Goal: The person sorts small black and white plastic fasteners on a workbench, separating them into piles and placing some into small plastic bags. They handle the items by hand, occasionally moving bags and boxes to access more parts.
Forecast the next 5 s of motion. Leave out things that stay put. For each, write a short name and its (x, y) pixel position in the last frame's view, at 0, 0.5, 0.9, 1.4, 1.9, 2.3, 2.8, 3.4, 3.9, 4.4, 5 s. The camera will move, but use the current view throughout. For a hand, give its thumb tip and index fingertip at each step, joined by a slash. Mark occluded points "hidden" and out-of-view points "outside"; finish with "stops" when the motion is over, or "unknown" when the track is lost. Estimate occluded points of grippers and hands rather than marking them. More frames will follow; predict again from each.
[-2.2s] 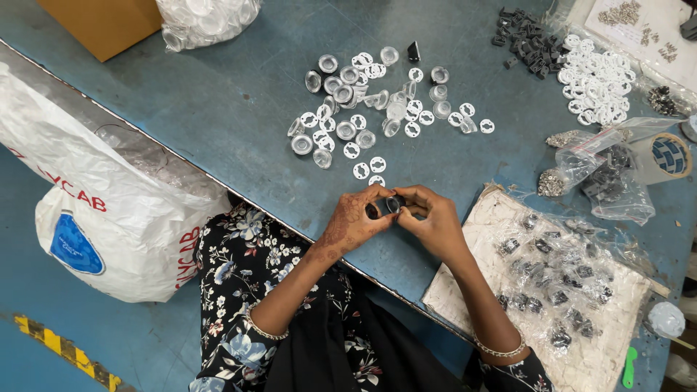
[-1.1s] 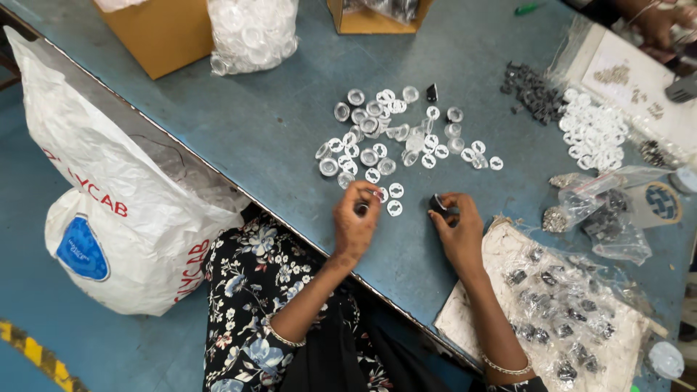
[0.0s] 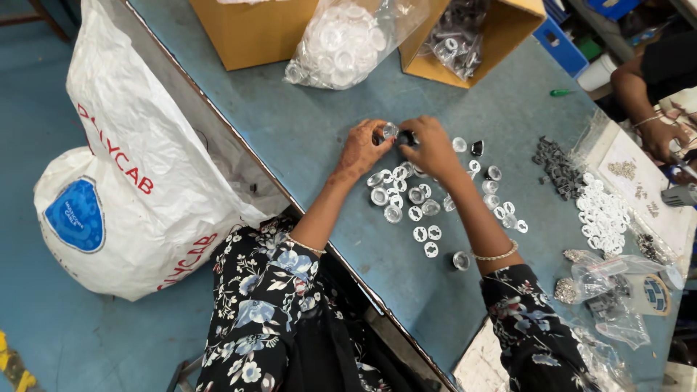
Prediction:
bunch of black plastic cups: (377, 137) (377, 137) (359, 127) (387, 156) (378, 137) (373, 143) (384, 145) (371, 138) (374, 146) (379, 139) (366, 131)
black cup holder with clear lens: (379, 196) (379, 196) (384, 191) (407, 156) hidden hidden hidden hidden hidden hidden hidden
black cup holder with clear lens: (416, 195) (416, 195) (416, 195) (416, 195) (416, 195) (416, 195) (409, 143) hidden hidden hidden hidden
black cup holder with clear lens: (412, 130) (412, 130) (412, 130) (412, 130) (412, 130) (412, 130) (412, 130) (412, 130) (412, 130) (412, 130) (424, 114)
black cup holder with clear lens: (423, 161) (423, 161) (423, 161) (423, 161) (423, 161) (423, 161) hidden hidden (429, 143) (401, 134) hidden
left hand: (392, 140)/(388, 124) (391, 123)/(395, 119) (359, 100)/(361, 109) (407, 158)/(414, 149) (387, 118)/(393, 119) (389, 123)/(395, 125) (401, 141)/(405, 145) (378, 120)/(384, 114) (390, 127)/(393, 125) (396, 135)/(400, 127) (368, 112)/(379, 106)
right hand: (404, 149)/(404, 126) (396, 144)/(404, 119) (377, 204)/(389, 181) (410, 168)/(417, 149) (435, 177)/(442, 166) (421, 173)/(427, 148) (413, 156)/(416, 135) (434, 179)/(438, 162) (424, 153)/(423, 131) (408, 141)/(407, 121) (427, 130)/(436, 112)

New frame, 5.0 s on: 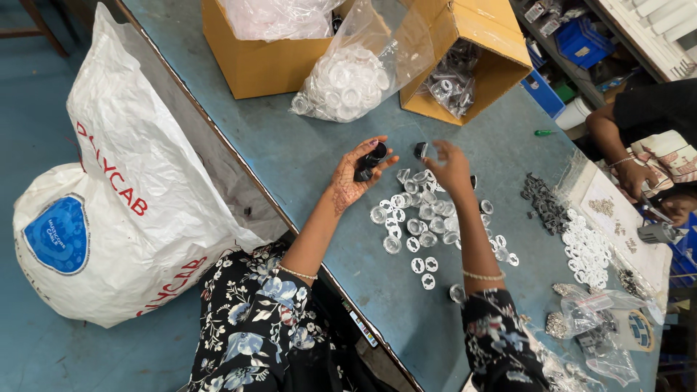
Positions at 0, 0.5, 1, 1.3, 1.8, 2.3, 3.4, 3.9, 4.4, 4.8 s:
bunch of black plastic cups: (369, 162) (372, 164) (370, 166) (389, 132) hidden hidden hidden hidden hidden hidden
black cup holder with clear lens: (421, 149) (388, 154) hidden hidden hidden hidden hidden hidden hidden hidden
black cup holder with clear lens: (473, 182) (473, 182) (473, 182) (473, 182) (473, 182) (473, 182) (462, 195) (452, 245) (451, 252) (447, 246)
left hand: (372, 145)/(382, 140) (383, 149)/(386, 144) (374, 148)/(380, 146) (393, 104)/(406, 112) outside (506, 86)/(505, 65) (460, 207)/(470, 187) (451, 257)/(458, 236) stops
right hand: (424, 164)/(433, 148) (393, 166)/(395, 143) (411, 160)/(413, 147) (429, 168)/(436, 159) (532, 190)/(531, 188) (490, 202)/(499, 193) (459, 196)/(460, 191) (462, 243)/(455, 247) (458, 247)/(455, 252) (464, 245)/(457, 247)

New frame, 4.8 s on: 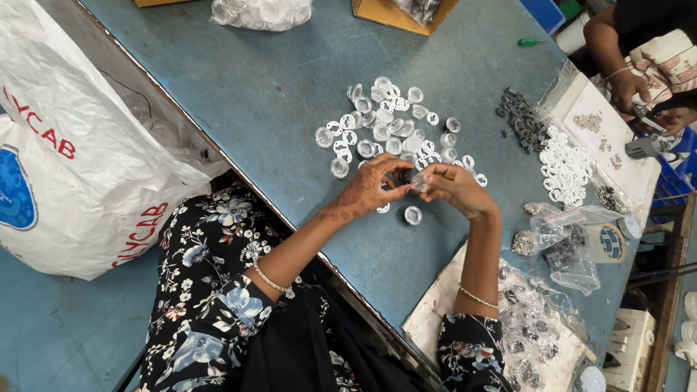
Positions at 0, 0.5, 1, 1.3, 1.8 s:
black cup holder with clear lens: (452, 125) (452, 125) (433, 143) (403, 178) (404, 181)
left hand: (410, 190)/(414, 166) (409, 192)/(414, 170) (415, 181)/(412, 148) (414, 192)/(416, 162) (413, 193)/(415, 165)
right hand: (428, 174)/(422, 177) (458, 113)/(466, 126) (437, 138)/(438, 153) (415, 166)/(416, 190) (416, 168)/(409, 186)

